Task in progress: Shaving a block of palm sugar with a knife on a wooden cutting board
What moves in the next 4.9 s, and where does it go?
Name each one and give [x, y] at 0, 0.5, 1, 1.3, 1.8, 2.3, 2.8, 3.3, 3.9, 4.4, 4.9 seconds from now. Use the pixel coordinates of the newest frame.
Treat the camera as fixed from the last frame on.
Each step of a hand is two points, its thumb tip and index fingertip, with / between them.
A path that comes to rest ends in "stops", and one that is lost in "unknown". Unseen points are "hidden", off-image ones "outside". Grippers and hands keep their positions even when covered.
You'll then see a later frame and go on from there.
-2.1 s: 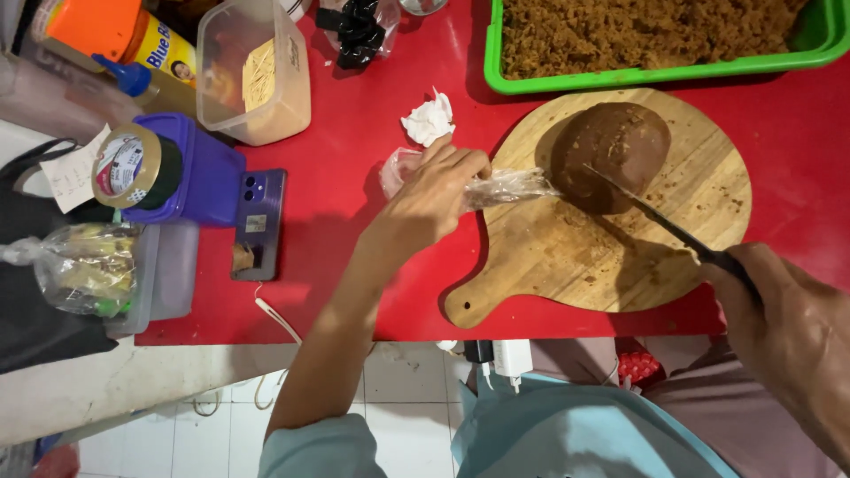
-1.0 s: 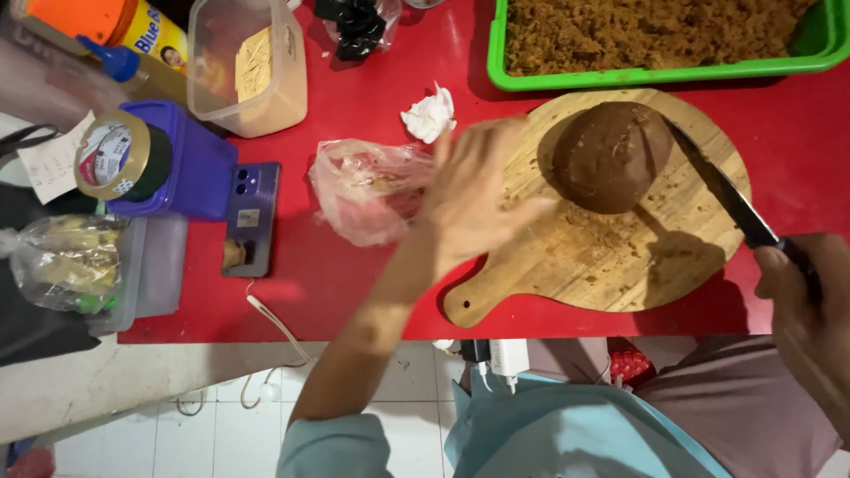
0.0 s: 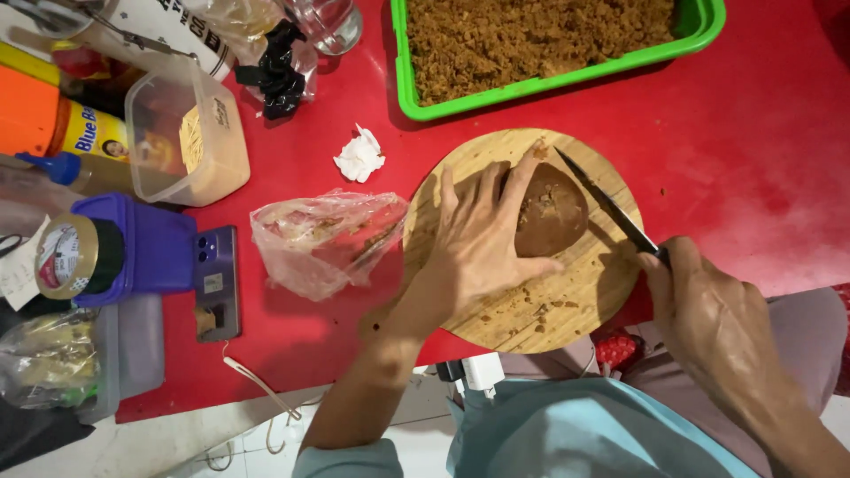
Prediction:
black-handled knife: [624, 223] [600, 225] [576, 222] [575, 215] [570, 219] [568, 205] [567, 212] [565, 203] [562, 214] [561, 209] [562, 203]
brown palm sugar block: [543, 211] [523, 229] stops
left hand: [565, 273]/[534, 147] [555, 282]/[504, 173] [545, 268]/[532, 179] [543, 270]/[529, 172] [544, 268]/[531, 172] [548, 267]/[510, 158] [546, 267]/[514, 167] [545, 273]/[514, 167] [548, 266]/[511, 163] [548, 264]/[511, 159] [551, 271]/[513, 154]
right hand: [645, 262]/[672, 277] [628, 274]/[665, 281] [593, 262]/[636, 271] [624, 248]/[628, 259] [638, 265]/[639, 266] [613, 242]/[628, 233] [631, 244]/[629, 239] [602, 221]/[615, 229] [611, 242]/[623, 250] [583, 233]/[617, 236] [597, 226]/[614, 229]

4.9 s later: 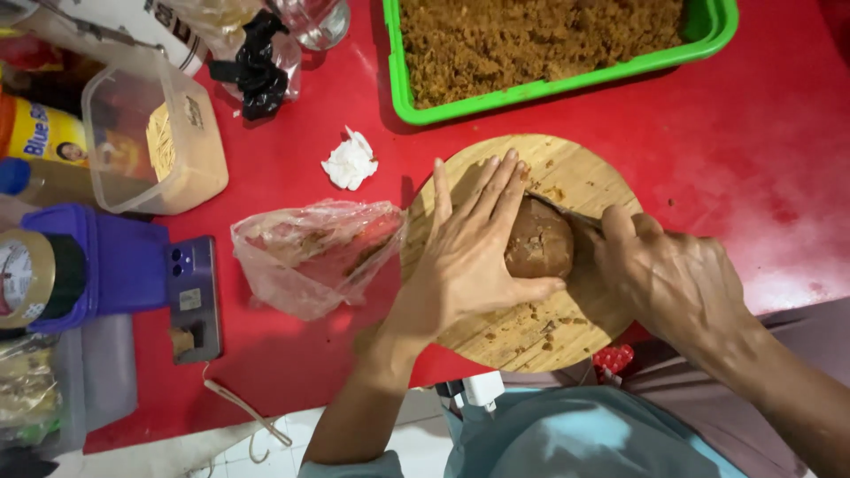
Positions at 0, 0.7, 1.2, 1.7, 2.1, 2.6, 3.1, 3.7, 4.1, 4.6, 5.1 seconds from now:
black-handled knife: [571, 214] [566, 218] [571, 224] [574, 211] [566, 228] [559, 213] [559, 206] [556, 218] [553, 199] [559, 234] [558, 215]
left hand: [561, 287]/[522, 163] [560, 286]/[517, 162] [561, 287]/[518, 172] [563, 287]/[526, 162] [554, 283]/[511, 176] [559, 284]/[504, 159] [559, 284]/[502, 156] [562, 283]/[493, 176] [560, 283]/[492, 166] [544, 282]/[504, 177] [559, 284]/[505, 158]
right hand: [608, 239]/[626, 242] [613, 240]/[627, 254] [599, 249]/[628, 246] [609, 238]/[628, 240] [603, 258]/[633, 262] [597, 232]/[619, 237] [590, 230]/[617, 225] [596, 240]/[625, 242] [595, 214]/[608, 198] [620, 262]/[628, 271] [606, 233]/[612, 231]

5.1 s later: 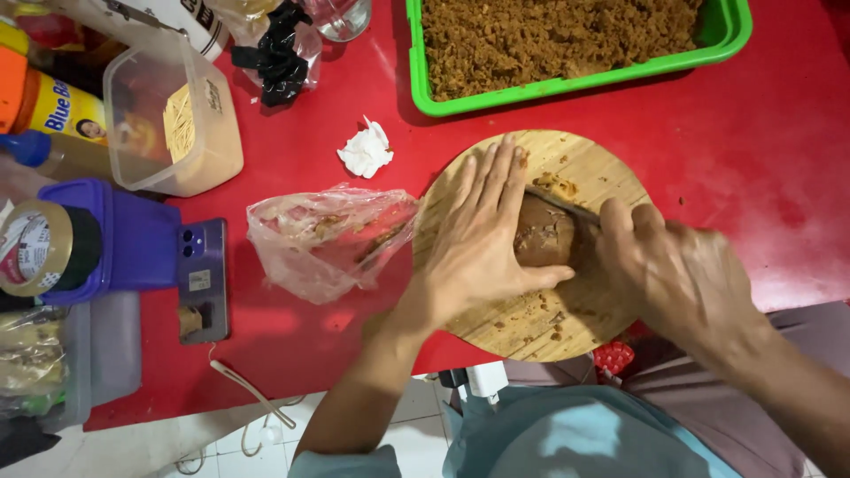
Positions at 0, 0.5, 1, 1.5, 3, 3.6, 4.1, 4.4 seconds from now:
black-handled knife: [571, 208] [577, 228] [576, 213] [573, 213] [581, 213] [582, 208] [573, 195] [570, 213]
left hand: [570, 276]/[522, 150] [560, 272]/[522, 162] [567, 275]/[526, 149] [569, 274]/[516, 166] [570, 277]/[532, 161] [573, 277]/[527, 157] [572, 276]/[521, 156] [568, 276]/[503, 171]
right hand: [617, 227]/[624, 225] [619, 261]/[635, 260] [625, 238]/[635, 251] [614, 239]/[639, 241] [610, 240]/[635, 243] [615, 235]/[637, 232] [606, 217]/[629, 213] [611, 238]/[630, 220]

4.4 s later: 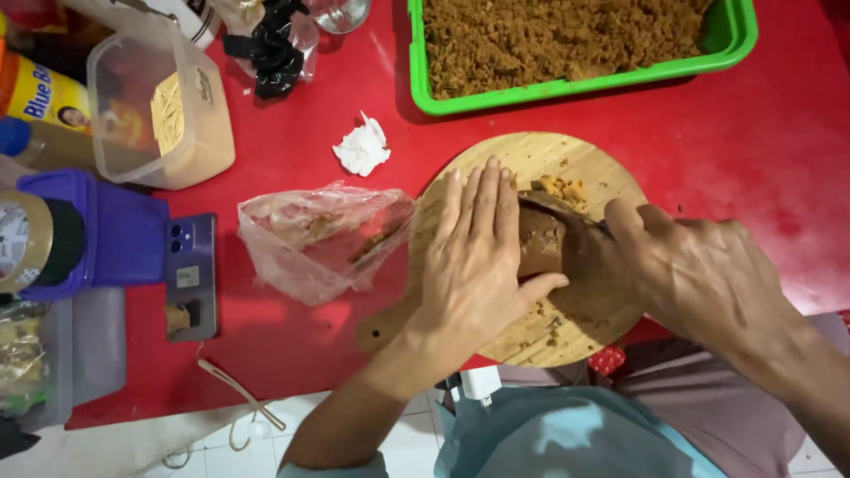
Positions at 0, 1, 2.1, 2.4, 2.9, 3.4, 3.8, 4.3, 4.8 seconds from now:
black-handled knife: [571, 216] [567, 204] [575, 198] [581, 219] [580, 206] [577, 218] [571, 203] [570, 226] [564, 213]
left hand: [569, 280]/[506, 172] [563, 278]/[511, 163] [567, 282]/[525, 161] [564, 279]/[526, 170] [564, 281]/[529, 163] [558, 277]/[515, 167] [557, 279]/[515, 158] [552, 292]/[503, 179] [550, 287]/[498, 161]
right hand: [613, 243]/[632, 226] [602, 227]/[626, 216] [607, 226]/[631, 216] [613, 248]/[642, 246] [612, 231]/[634, 234] [603, 248]/[637, 247] [603, 226]/[628, 221] [637, 258]/[646, 257] [613, 241]/[632, 236]

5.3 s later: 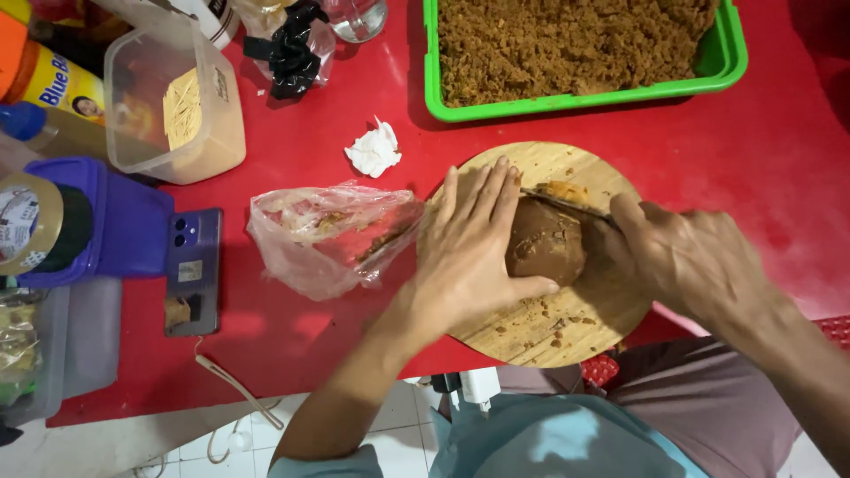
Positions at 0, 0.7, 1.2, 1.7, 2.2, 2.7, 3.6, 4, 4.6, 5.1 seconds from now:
black-handled knife: [576, 207] [576, 217] [579, 216] [590, 233] [591, 219] [587, 228] [581, 213] [585, 217] [578, 229] [579, 223]
left hand: [557, 289]/[514, 168] [554, 284]/[512, 173] [553, 281]/[529, 167] [550, 287]/[536, 180] [555, 287]/[538, 171] [551, 283]/[536, 173] [555, 283]/[530, 168] [554, 281]/[528, 173] [551, 282]/[517, 178] [549, 284]/[515, 183]
right hand: [610, 230]/[632, 222] [613, 240]/[643, 245] [608, 246]/[634, 248] [614, 266]/[648, 270] [623, 246]/[641, 244] [607, 259]/[640, 265] [615, 242]/[632, 244] [619, 245]/[641, 243] [622, 254]/[642, 262] [617, 249]/[646, 251]

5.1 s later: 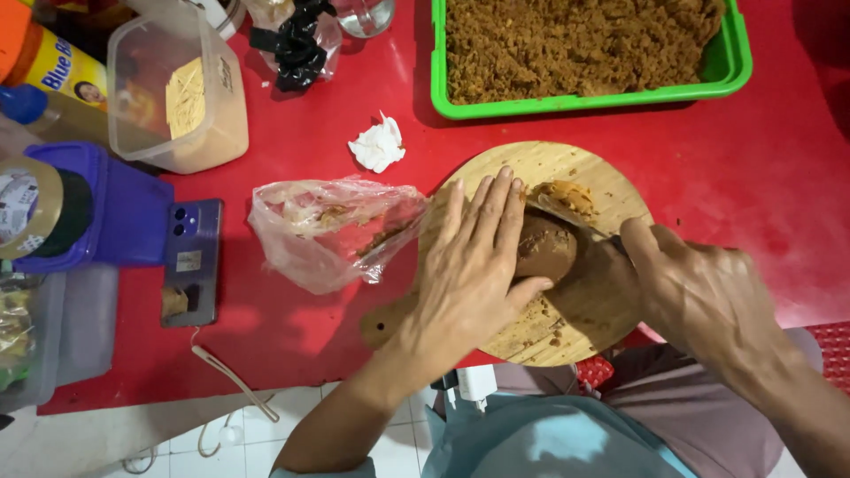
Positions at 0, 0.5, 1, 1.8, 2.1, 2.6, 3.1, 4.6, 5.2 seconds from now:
black-handled knife: [582, 226] [574, 226] [569, 220] [563, 209] [558, 196] [571, 230] [574, 207] [580, 219] [589, 219]
left hand: [551, 286]/[520, 183] [548, 285]/[512, 185] [549, 286]/[504, 185] [548, 282]/[497, 177] [548, 286]/[499, 173] [548, 290]/[505, 197] [559, 281]/[516, 175] [546, 288]/[516, 183] [557, 290]/[532, 181]
right hand: [619, 253]/[648, 256] [614, 256]/[644, 256] [609, 246]/[635, 244] [600, 232]/[625, 222] [591, 220]/[615, 201] [613, 256]/[645, 254] [614, 229]/[633, 220] [616, 243]/[643, 232] [622, 243]/[647, 239]

